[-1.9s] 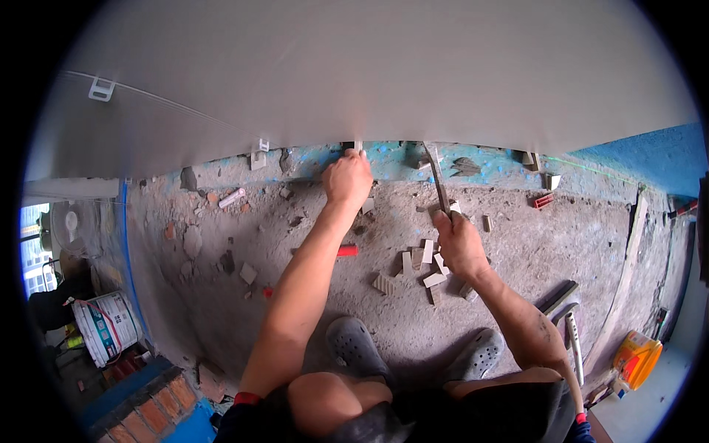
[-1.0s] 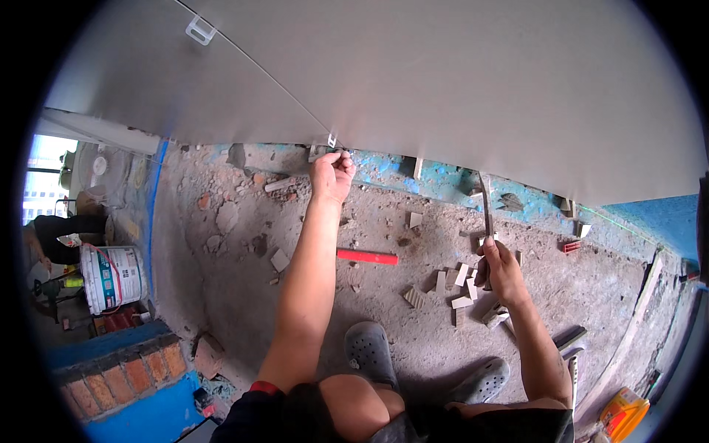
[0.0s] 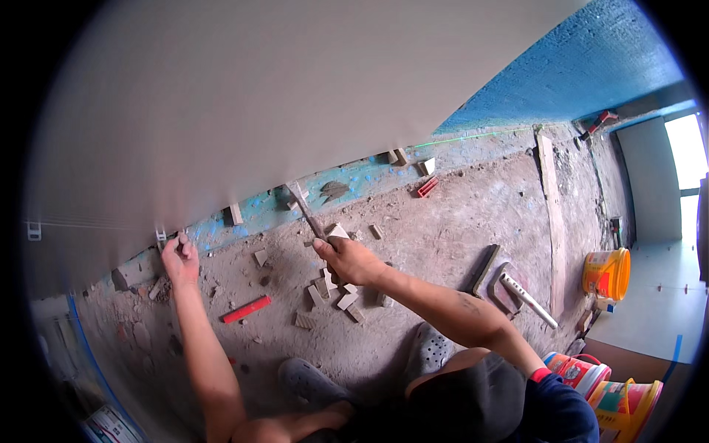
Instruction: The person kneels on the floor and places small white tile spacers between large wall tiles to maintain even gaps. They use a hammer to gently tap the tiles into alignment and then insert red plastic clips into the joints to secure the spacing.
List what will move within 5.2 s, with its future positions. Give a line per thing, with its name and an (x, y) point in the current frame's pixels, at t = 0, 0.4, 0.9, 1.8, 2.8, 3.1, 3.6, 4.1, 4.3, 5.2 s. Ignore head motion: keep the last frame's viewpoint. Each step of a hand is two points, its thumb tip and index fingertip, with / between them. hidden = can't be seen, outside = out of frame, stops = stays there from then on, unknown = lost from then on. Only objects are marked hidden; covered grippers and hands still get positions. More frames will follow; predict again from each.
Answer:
left hand: (175, 236)/(177, 233) (209, 254)/(210, 253) (141, 267)/(145, 279) unknown
right hand: (315, 242)/(331, 261) (339, 231)/(344, 250) (412, 178)/(408, 179) unknown

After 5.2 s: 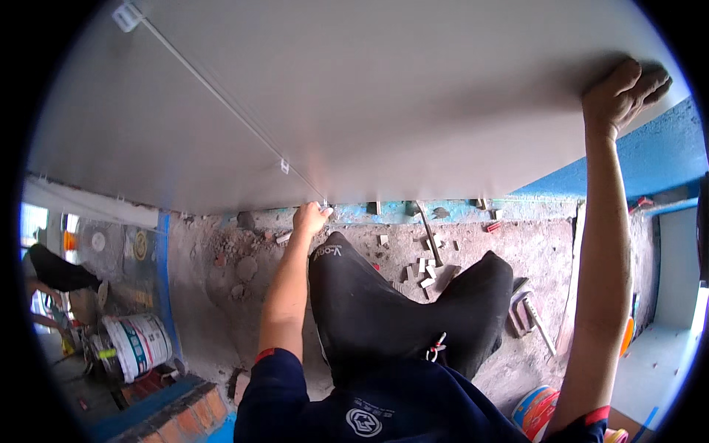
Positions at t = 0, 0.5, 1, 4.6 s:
left hand: (329, 208)/(319, 210) (323, 193)/(317, 196) (319, 189)/(310, 195) unknown

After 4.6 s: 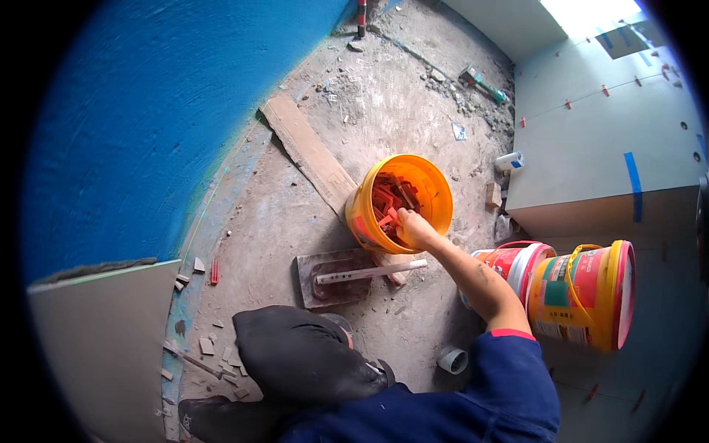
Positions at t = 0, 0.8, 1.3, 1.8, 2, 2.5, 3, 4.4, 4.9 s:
right hand: (395, 227)/(399, 218) outside outside unknown

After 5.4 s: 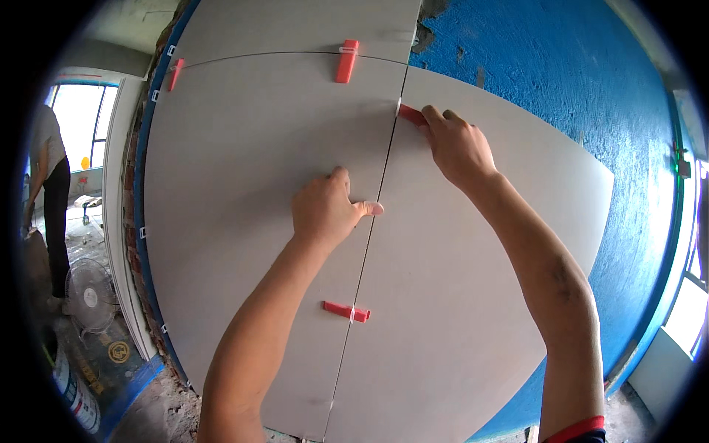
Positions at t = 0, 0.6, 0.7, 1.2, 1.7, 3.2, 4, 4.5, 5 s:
red leveling wedge: (413, 115) (394, 106) (394, 104) (387, 107) (387, 104) hidden hidden hidden hidden
red leveling wedge: hidden hidden hidden hidden (387, 356) (342, 407) (330, 403) (338, 404) (331, 403)
left hand: (383, 211)/(339, 200) (384, 211)/(345, 199) (384, 211)/(348, 200) (371, 192)/(338, 201) (375, 322)/(391, 327) (329, 407)/(326, 406) (315, 410)/(316, 403) (345, 381)/(310, 345) (343, 376)/(317, 345)
right hand: (432, 128)/(431, 117) (392, 100)/(423, 104) (397, 97)/(423, 103) (402, 131)/(416, 137) (386, 361)/(388, 355) (352, 406)/(345, 416) (328, 406)/(336, 418) (326, 410)/(347, 423) (331, 420)/(331, 419)

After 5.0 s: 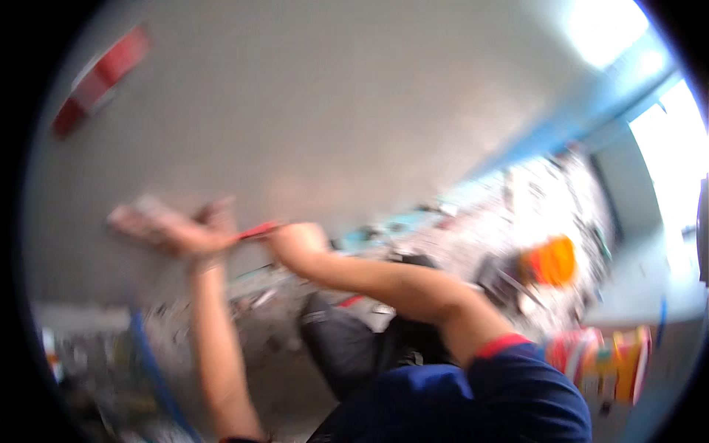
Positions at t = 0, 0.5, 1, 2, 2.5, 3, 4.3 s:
red leveling wedge: hidden hidden hidden (385, 232) (304, 250) (300, 251) (289, 255)
right hand: (276, 249)/(276, 244) (534, 246)/(532, 247) (550, 252)/(550, 251) (401, 228)/(395, 231) (307, 248)/(309, 253) (302, 248)/(302, 255) (291, 265)/(303, 262)

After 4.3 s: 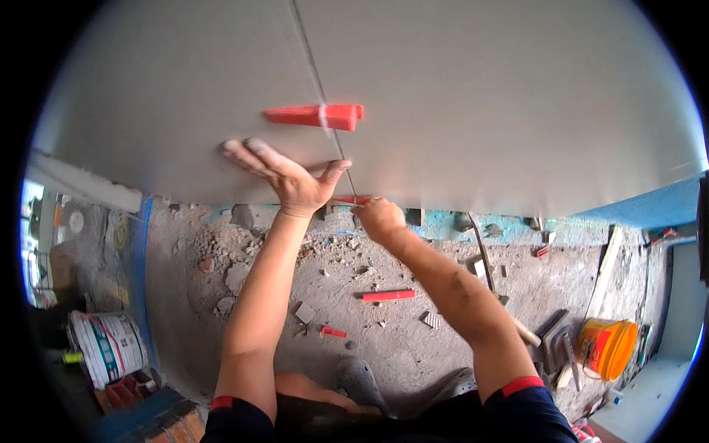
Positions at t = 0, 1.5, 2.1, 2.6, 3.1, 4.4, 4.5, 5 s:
wooden-handled hammer: (523, 330) (573, 318) (642, 236) (631, 230) (627, 221) hidden hidden hidden
right hand: (352, 213)/(367, 217) (568, 306)/(561, 308) (645, 240)/(641, 235) (637, 234)/(633, 228) (629, 232)/(629, 228) (553, 176)/(536, 174) (552, 155)/(533, 158) (623, 170)/(606, 186)

